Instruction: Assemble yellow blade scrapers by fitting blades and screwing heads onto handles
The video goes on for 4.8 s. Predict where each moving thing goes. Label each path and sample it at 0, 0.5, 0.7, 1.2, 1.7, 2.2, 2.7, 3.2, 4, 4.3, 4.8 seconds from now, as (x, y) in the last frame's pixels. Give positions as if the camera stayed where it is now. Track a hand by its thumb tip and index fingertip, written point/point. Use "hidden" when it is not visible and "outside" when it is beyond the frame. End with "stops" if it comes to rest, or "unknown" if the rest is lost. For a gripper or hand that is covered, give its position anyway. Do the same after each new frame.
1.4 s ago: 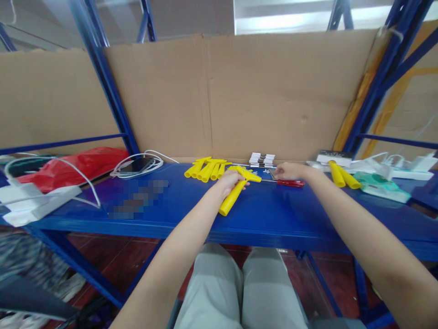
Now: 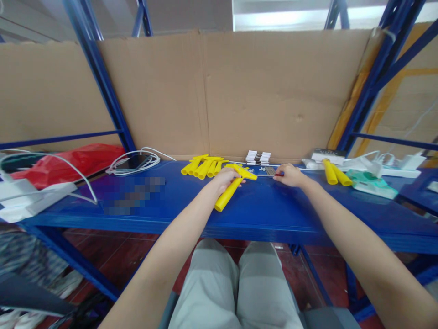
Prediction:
red-handled screwdriver: (276, 175) (281, 167) (279, 167) stops
right hand: (274, 176)/(276, 178) (280, 169)/(282, 172) stops

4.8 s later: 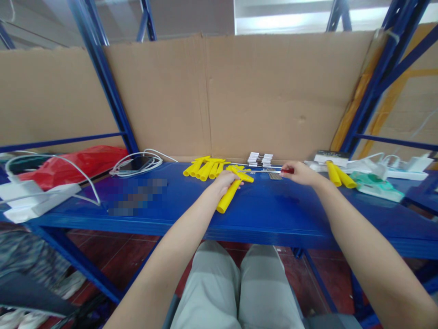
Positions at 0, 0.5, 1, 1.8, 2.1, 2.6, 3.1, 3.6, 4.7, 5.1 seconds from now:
yellow T-shaped scraper: (232, 190) (232, 190) (231, 190) (230, 190) (229, 190) (226, 190) (223, 189) stops
red-handled screwdriver: (279, 170) (279, 170) (278, 169) (278, 168) (277, 168) (275, 172) (273, 173) stops
left hand: (239, 179)/(241, 173) (239, 180)/(240, 173) (238, 179)/(240, 173) (238, 178)/(240, 173) (238, 178)/(240, 175) (233, 178)/(234, 172) (231, 177)/(232, 170) stops
right hand: (280, 173)/(283, 174) (280, 173)/(282, 173) (281, 171)/(282, 171) (280, 168)/(279, 169) (280, 169)/(279, 171) (277, 173)/(281, 179) (274, 177)/(279, 178) (273, 180)/(278, 181) (279, 175)/(280, 177) (275, 181)/(284, 184)

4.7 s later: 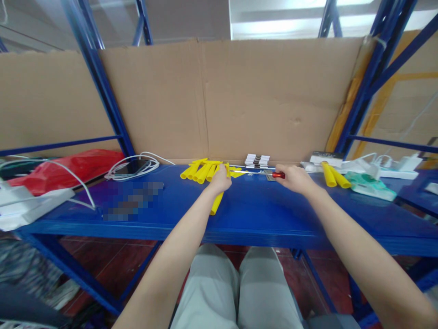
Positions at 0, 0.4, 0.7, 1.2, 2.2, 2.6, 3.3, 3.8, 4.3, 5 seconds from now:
right hand: (276, 177)/(276, 178) (272, 182)/(281, 186) (270, 186)/(280, 190) (278, 176)/(278, 178) (272, 182)/(278, 186) (273, 182)/(278, 185) (272, 181)/(279, 188) (274, 179)/(277, 183) (273, 176)/(274, 178) (273, 177)/(274, 177)

